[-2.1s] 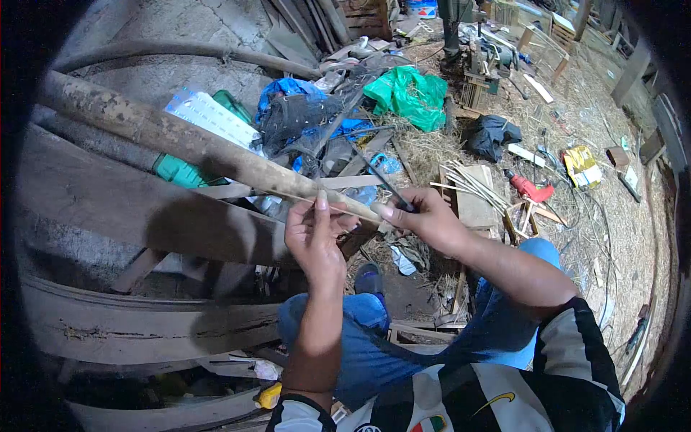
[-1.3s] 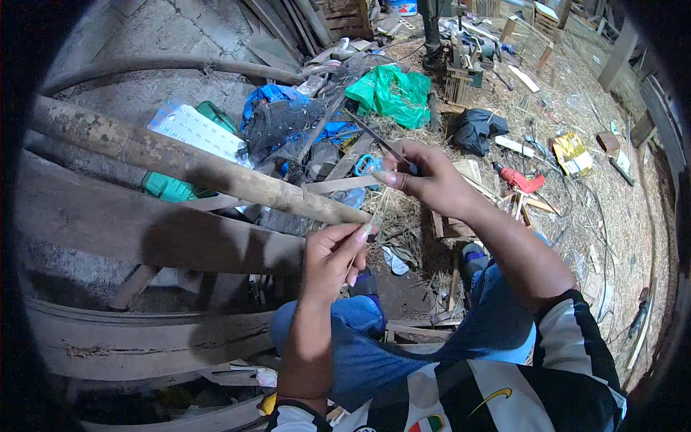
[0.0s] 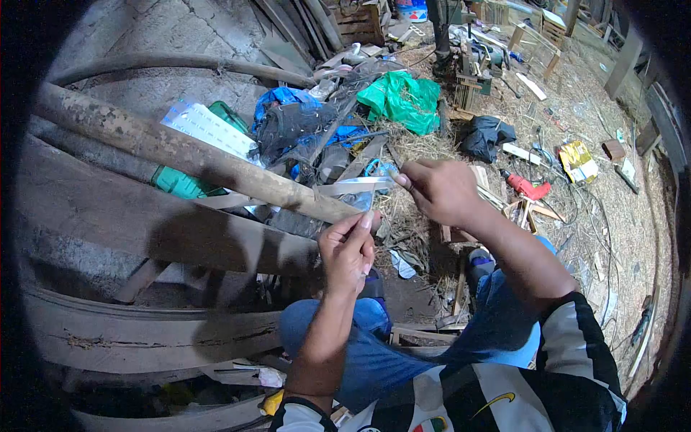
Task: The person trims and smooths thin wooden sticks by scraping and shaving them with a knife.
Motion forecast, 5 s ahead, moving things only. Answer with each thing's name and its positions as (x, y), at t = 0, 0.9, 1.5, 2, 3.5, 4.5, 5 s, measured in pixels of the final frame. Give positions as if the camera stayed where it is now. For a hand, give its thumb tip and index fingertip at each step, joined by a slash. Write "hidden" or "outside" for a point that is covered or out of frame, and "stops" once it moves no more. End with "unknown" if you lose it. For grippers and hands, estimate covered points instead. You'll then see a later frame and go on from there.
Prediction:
knife with dark handle: (378, 180) (371, 195) (379, 182) (402, 167) (380, 187) (417, 122) (369, 205)
thin shaved wooden stick: (370, 210) (374, 210) (377, 213) (371, 201) (375, 205) (394, 218) (375, 190)
left hand: (367, 218)/(376, 216) (372, 217)/(381, 218) (373, 219)/(381, 218) (365, 218)/(376, 216) (371, 219)/(383, 219) (386, 224)/(397, 226) (365, 218)/(377, 214)
right hand: (403, 184)/(413, 181) (393, 198)/(403, 195) (402, 187)/(409, 184) (402, 168)/(415, 175) (394, 189)/(407, 190) (409, 151)/(416, 167) (397, 209)/(399, 198)

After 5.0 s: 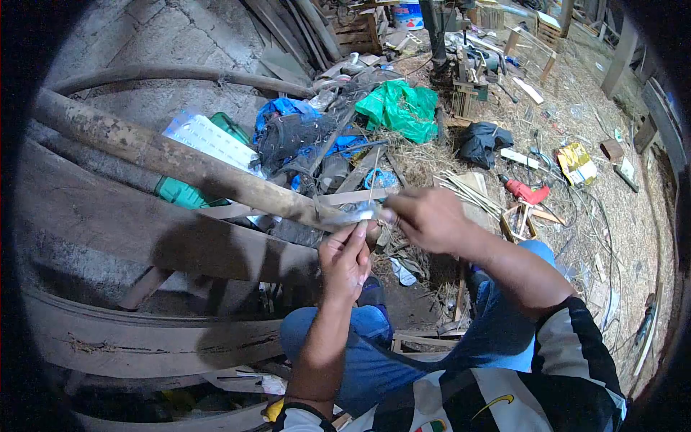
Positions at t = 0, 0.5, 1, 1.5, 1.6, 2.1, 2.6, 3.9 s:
knife with dark handle: (365, 215) (372, 209) (375, 204) (380, 195) (397, 170) (397, 172) (386, 191) (380, 177)
thin shaved wooden stick: (370, 200) (372, 208) (374, 209) (377, 212) (378, 213) (384, 206) (380, 210) (367, 204)
left hand: (361, 227)/(373, 223) (369, 226)/(372, 221) (369, 227)/(373, 222) (374, 232)/(377, 224) (372, 230)/(373, 222) (374, 235)/(379, 230) (373, 235)/(379, 233) (361, 226)/(367, 215)
right hand: (392, 217)/(394, 207) (389, 216)/(395, 208) (389, 207)/(401, 208) (390, 200)/(402, 203) (398, 185)/(410, 189) (400, 179)/(411, 185) (395, 186)/(410, 192) (401, 184)/(408, 180)

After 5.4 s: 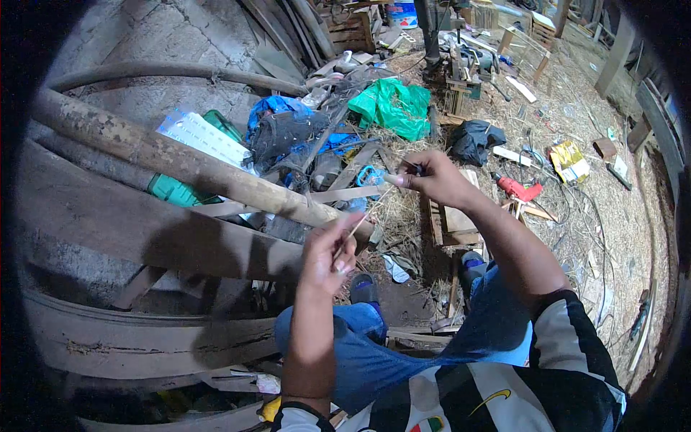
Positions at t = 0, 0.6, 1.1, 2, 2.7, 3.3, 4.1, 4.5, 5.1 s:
knife with dark handle: (406, 164) (375, 190) (352, 214) (361, 198) (391, 140) (380, 161) (360, 202) (355, 212) (364, 193)
thin shaved wooden stick: (364, 218) (343, 219) (354, 182) (366, 216) (390, 212) (389, 211) (360, 197) (368, 205) (370, 207)
left hand: (331, 216)/(360, 216) (330, 211)/(349, 212) (351, 219)/(366, 228) (356, 220)/(372, 231) (387, 228)/(395, 239) (387, 224)/(394, 229) (359, 223)/(362, 210) (364, 222)/(376, 216) (361, 227)/(377, 221)
right hand: (393, 180)/(402, 180) (366, 218)/(373, 228) (382, 214)/(382, 203) (382, 196)/(389, 195) (391, 164)/(395, 182) (376, 194)/(384, 201) (385, 198)/(394, 192) (378, 213)/(387, 208) (383, 199)/(389, 198)

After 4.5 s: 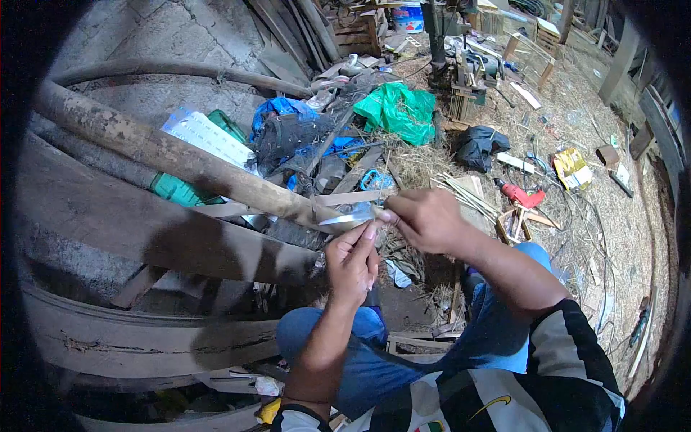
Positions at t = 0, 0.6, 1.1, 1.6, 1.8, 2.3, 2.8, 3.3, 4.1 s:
knife with dark handle: (362, 217) (371, 198) (387, 186) (411, 148) (403, 148) (367, 216) (395, 178) (411, 162) (408, 161)
thin shaved wooden stick: (376, 211) (378, 212) (380, 211) (382, 202) (394, 212) (372, 199) (374, 196) (384, 196) (385, 198)
left hand: (371, 228)/(383, 221) (368, 232)/(384, 226) (371, 233)/(383, 226) (371, 232)/(384, 228) (385, 234)/(397, 232) (365, 228)/(369, 214) (366, 231)/(374, 215) (369, 233)/(377, 218) (383, 231)/(383, 216)
right hand: (386, 218)/(394, 213) (390, 205)/(396, 203) (398, 187)/(406, 187) (413, 155)/(413, 166) (397, 176)/(402, 186) (389, 216)/(397, 209) (399, 183)/(411, 188) (406, 167)/(413, 171) (406, 170)/(411, 170)

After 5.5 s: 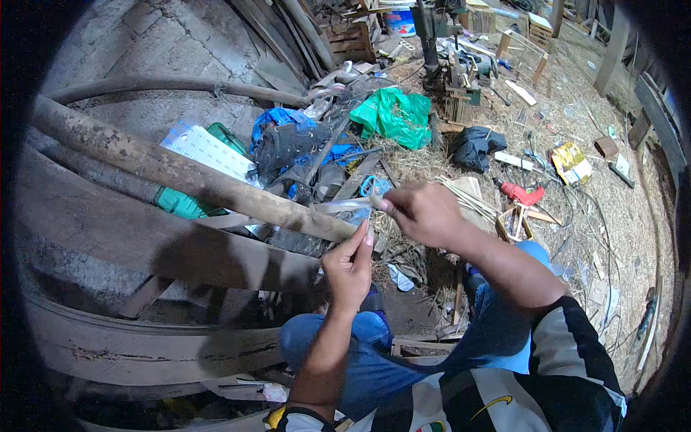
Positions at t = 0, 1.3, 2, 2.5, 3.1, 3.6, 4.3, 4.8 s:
knife with dark handle: (362, 203) (364, 202) (452, 115) (525, 114) hidden hidden (480, 213) (469, 196)
thin shaved wooden stick: (371, 200) (370, 207) (423, 200) (498, 185) (533, 217) (519, 225) (521, 219) (521, 219)
left hand: (369, 236)/(365, 220) (364, 237)/(368, 222) (400, 249)/(406, 244) (473, 216)/(476, 225) (491, 230)/(490, 238) (479, 231)/(478, 240) (474, 221)/(468, 214) (429, 209)/(430, 212)
right hand: (384, 205)/(395, 205) (384, 205)/(394, 203) (435, 139)/(435, 157) (509, 135)/(505, 143) (531, 205)/(534, 212) (517, 210)/(522, 214) (479, 217)/(479, 218) (475, 208)/(479, 198)

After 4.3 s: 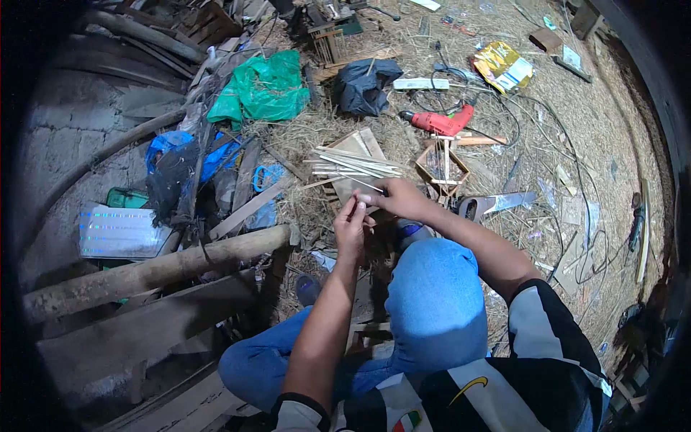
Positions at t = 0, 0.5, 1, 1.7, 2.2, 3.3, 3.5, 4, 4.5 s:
knife with dark handle: (369, 187) (349, 168) (340, 167) (342, 157) (204, 247) (145, 295) (149, 287) (141, 290) (128, 209)
flat pale wooden stick: (327, 180) (327, 180) (327, 177) (285, 192) (175, 244) (144, 277) (152, 271) (148, 264) (171, 218)
left hand: (362, 202)/(357, 190) (312, 197)/(316, 197) (305, 183)/(310, 184) (248, 206)/(254, 206) (138, 266)/(148, 261) (136, 325)/(137, 317) (138, 311)/(144, 302) (137, 305)/(152, 307) (162, 287)/(181, 292)
right hand: (366, 197)/(373, 191) (363, 181)/(365, 165) (361, 169)/(351, 160) (347, 164)/(353, 151) (197, 274)/(209, 256) (158, 331)/(169, 329) (161, 322)/(168, 315) (148, 301)/(146, 287) (143, 252)/(160, 253)

